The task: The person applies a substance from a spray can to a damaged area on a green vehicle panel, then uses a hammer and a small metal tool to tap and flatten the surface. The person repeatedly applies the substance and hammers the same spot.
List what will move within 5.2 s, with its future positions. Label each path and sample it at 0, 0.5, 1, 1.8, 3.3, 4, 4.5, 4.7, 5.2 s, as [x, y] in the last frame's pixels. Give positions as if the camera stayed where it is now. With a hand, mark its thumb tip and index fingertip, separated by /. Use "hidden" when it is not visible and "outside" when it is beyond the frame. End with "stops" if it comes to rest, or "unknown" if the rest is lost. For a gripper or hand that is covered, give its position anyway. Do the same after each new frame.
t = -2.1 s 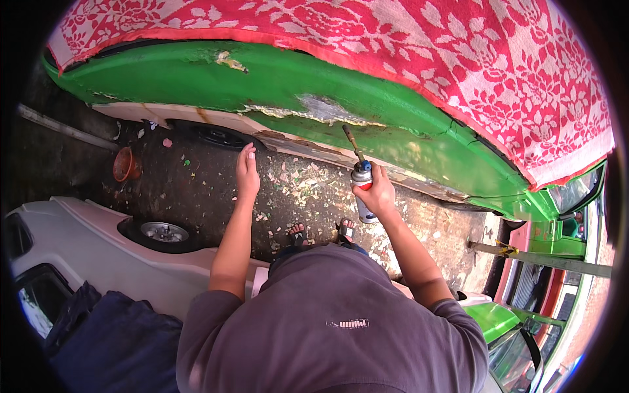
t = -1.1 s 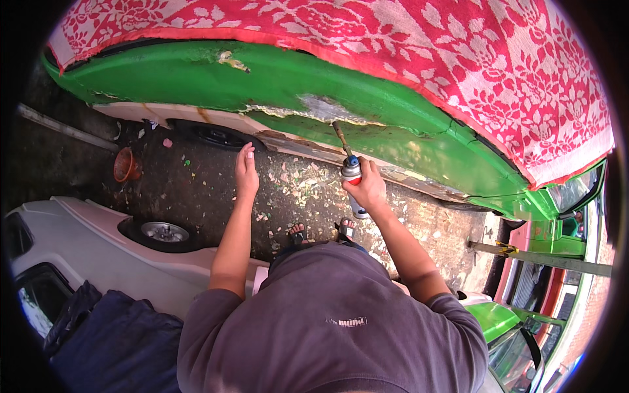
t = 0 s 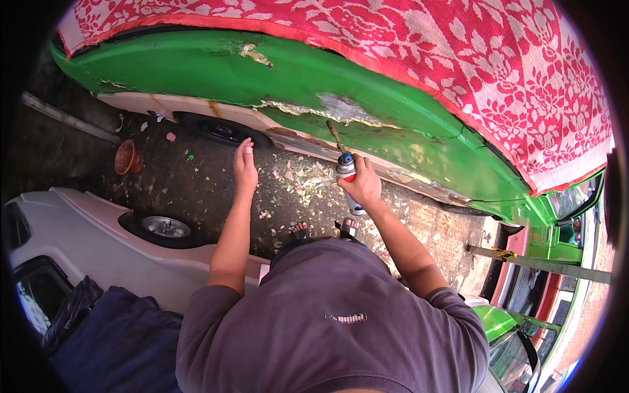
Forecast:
gas canister with torch nozzle: [348, 176] [350, 174] [348, 174] [358, 174] [324, 248] [319, 256] [319, 255] [325, 246] [388, 188]
red-handled screwdriver: hidden hidden hidden hidden [276, 311] [284, 314] [301, 323] [301, 323] [287, 247]
right hand: [341, 180]/[356, 156] [343, 177]/[358, 154] [340, 177]/[355, 153] [351, 179]/[360, 153] [327, 255]/[317, 239] [324, 263]/[310, 250] [324, 264]/[311, 249] [330, 256]/[318, 238] [385, 203]/[385, 175]

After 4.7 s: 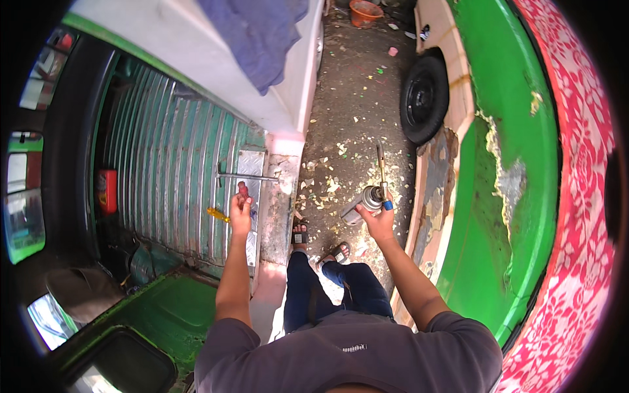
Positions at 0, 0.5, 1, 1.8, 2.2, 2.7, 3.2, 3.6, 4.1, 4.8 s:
gas canister with torch nozzle: [370, 199] [457, 249] [460, 267] [473, 269] [465, 268] [453, 278] [460, 282] [462, 283] [462, 278] [472, 280]
red-handled screwdriver: [243, 193] [403, 140] [508, 154] [529, 176] [525, 181] [521, 177] [520, 178] [525, 179] [525, 176] [524, 186]
left hand: [250, 200]/[246, 194] [416, 152]/[416, 145] [512, 143]/[508, 162] [535, 174]/[527, 185] [535, 179]/[522, 187] [532, 176]/[518, 185] [529, 184]/[517, 190] [534, 181]/[522, 188] [536, 181]/[524, 188] [533, 189]/[520, 194]
right hand: [359, 208]/[377, 190] [444, 250]/[466, 243] [453, 260]/[470, 271] [465, 262]/[479, 274] [457, 262]/[475, 271] [447, 273]/[464, 281] [454, 276]/[471, 285] [456, 278]/[474, 286] [458, 274]/[475, 279] [465, 275]/[482, 283]

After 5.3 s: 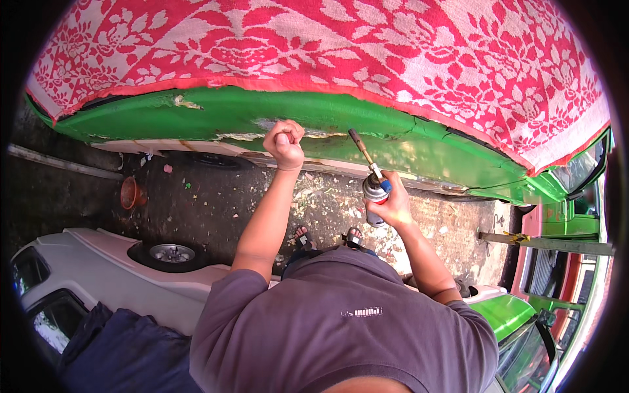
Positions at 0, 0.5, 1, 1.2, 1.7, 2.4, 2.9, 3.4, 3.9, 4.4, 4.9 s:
gas canister with torch nozzle: [375, 191] [380, 194] [366, 196] [363, 197] [361, 197] [363, 193] [362, 193] [361, 191] [360, 188] [354, 188] [353, 191]
red-handled screwdriver: [283, 138] [285, 129] [283, 136] [280, 133] [278, 141] [274, 140] [273, 140] [277, 135] [254, 151] [266, 133] [255, 142]
left hand: [277, 140]/[291, 137] [298, 126]/[294, 123] [294, 131]/[296, 132] [290, 135]/[291, 134] [288, 134]/[287, 134] [284, 138]/[284, 135] [282, 142]/[282, 139] [286, 139]/[286, 134] [267, 153]/[264, 147] [275, 136]/[275, 131] [266, 143]/[264, 137]
right hand: [368, 205]/[381, 175] [371, 205]/[386, 176] [362, 205]/[369, 178] [359, 205]/[366, 177] stops

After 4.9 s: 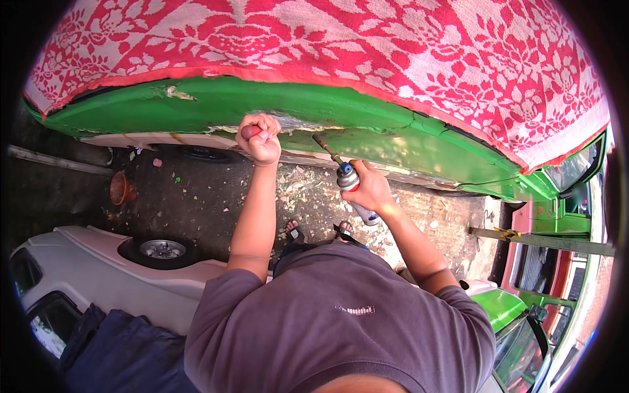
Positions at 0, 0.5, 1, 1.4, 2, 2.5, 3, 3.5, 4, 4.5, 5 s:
gas canister with torch nozzle: [350, 184] [347, 184] [341, 183] [344, 187] [365, 192] [374, 194] [379, 197] [350, 186] [324, 183] [318, 186] [313, 187]
red-handled screwdriver: [253, 132] [238, 136] [237, 139] [231, 139] [253, 128] [256, 137] [251, 143] [214, 174] [207, 162] [207, 151] [201, 160]
left hand: [263, 133]/[262, 126] [249, 136]/[248, 131] [245, 139]/[244, 136] [240, 141]/[240, 137] [264, 129]/[263, 125] [267, 137]/[265, 134] [258, 143]/[258, 137] [223, 170]/[221, 166] [215, 163]/[214, 160] [214, 151]/[214, 149] [208, 160]/[207, 157]
right hand: [347, 192]/[352, 165] [343, 192]/[349, 165] [337, 189]/[344, 163] [338, 194]/[348, 167] [358, 199]/[370, 172] [368, 200]/[381, 174] [372, 203]/[386, 175] [345, 193]/[351, 166] [318, 189]/[327, 163] [310, 193]/[324, 166] [306, 192]/[318, 168]

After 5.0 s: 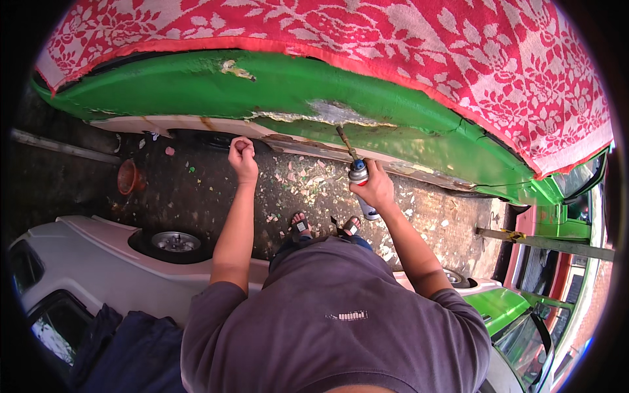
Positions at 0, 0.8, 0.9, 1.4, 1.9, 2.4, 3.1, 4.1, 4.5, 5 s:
gas canister with torch nozzle: [360, 180] [350, 183] [351, 183] [352, 183] [341, 176] [343, 176] [335, 173] [337, 177] [334, 174] [327, 174]
red-handled screwdriver: [242, 146] [237, 149] [236, 149] [238, 144] [229, 141] [232, 139] [224, 143] [223, 144] [219, 146] [216, 147]
left hand: [249, 146]/[249, 143] [244, 150]/[243, 147] [244, 150]/[243, 147] [245, 144]/[245, 142] [236, 140]/[235, 138] [240, 138]/[239, 136] [231, 141]/[230, 139] [230, 142]/[229, 140] [227, 144]/[225, 142] [223, 145]/[222, 143]
right hand: [353, 185]/[364, 162] [344, 188]/[357, 164] [345, 189]/[358, 165] [346, 187]/[360, 164] [335, 182]/[348, 157] [337, 182]/[350, 155] [329, 178]/[341, 152] [330, 183]/[344, 156] [327, 180]/[342, 155] [320, 178]/[333, 153]

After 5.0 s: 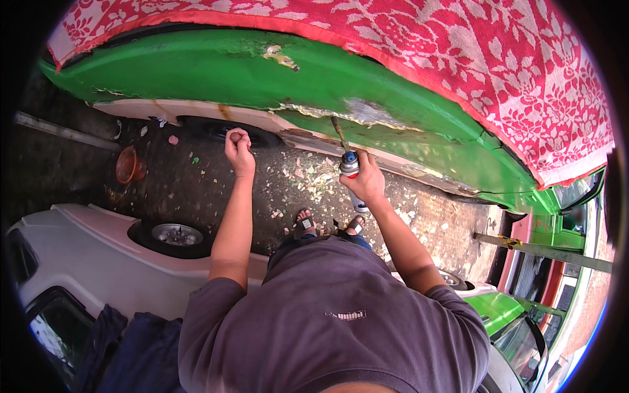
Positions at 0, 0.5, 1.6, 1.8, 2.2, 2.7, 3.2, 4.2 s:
gas canister with torch nozzle: [351, 173] [346, 171] [337, 169] [339, 167] [338, 168] [338, 168] [333, 168] [331, 167]
red-handled screwdriver: [237, 138] [233, 137] [230, 146] [228, 147] [226, 151] [227, 149] [219, 150] [223, 142]
left hand: [245, 136]/[244, 134] [241, 136]/[240, 135] [238, 144]/[236, 142] [237, 145]/[235, 143] [234, 148]/[233, 146] [235, 146]/[234, 144] [227, 148]/[226, 147] [231, 137]/[231, 138]
right hand: [344, 177]/[358, 152] [339, 175]/[352, 150] [329, 174]/[343, 148] [332, 172]/[346, 147] [331, 174]/[345, 149] [331, 173]/[344, 149] [326, 173]/[339, 149] [323, 173]/[336, 148]

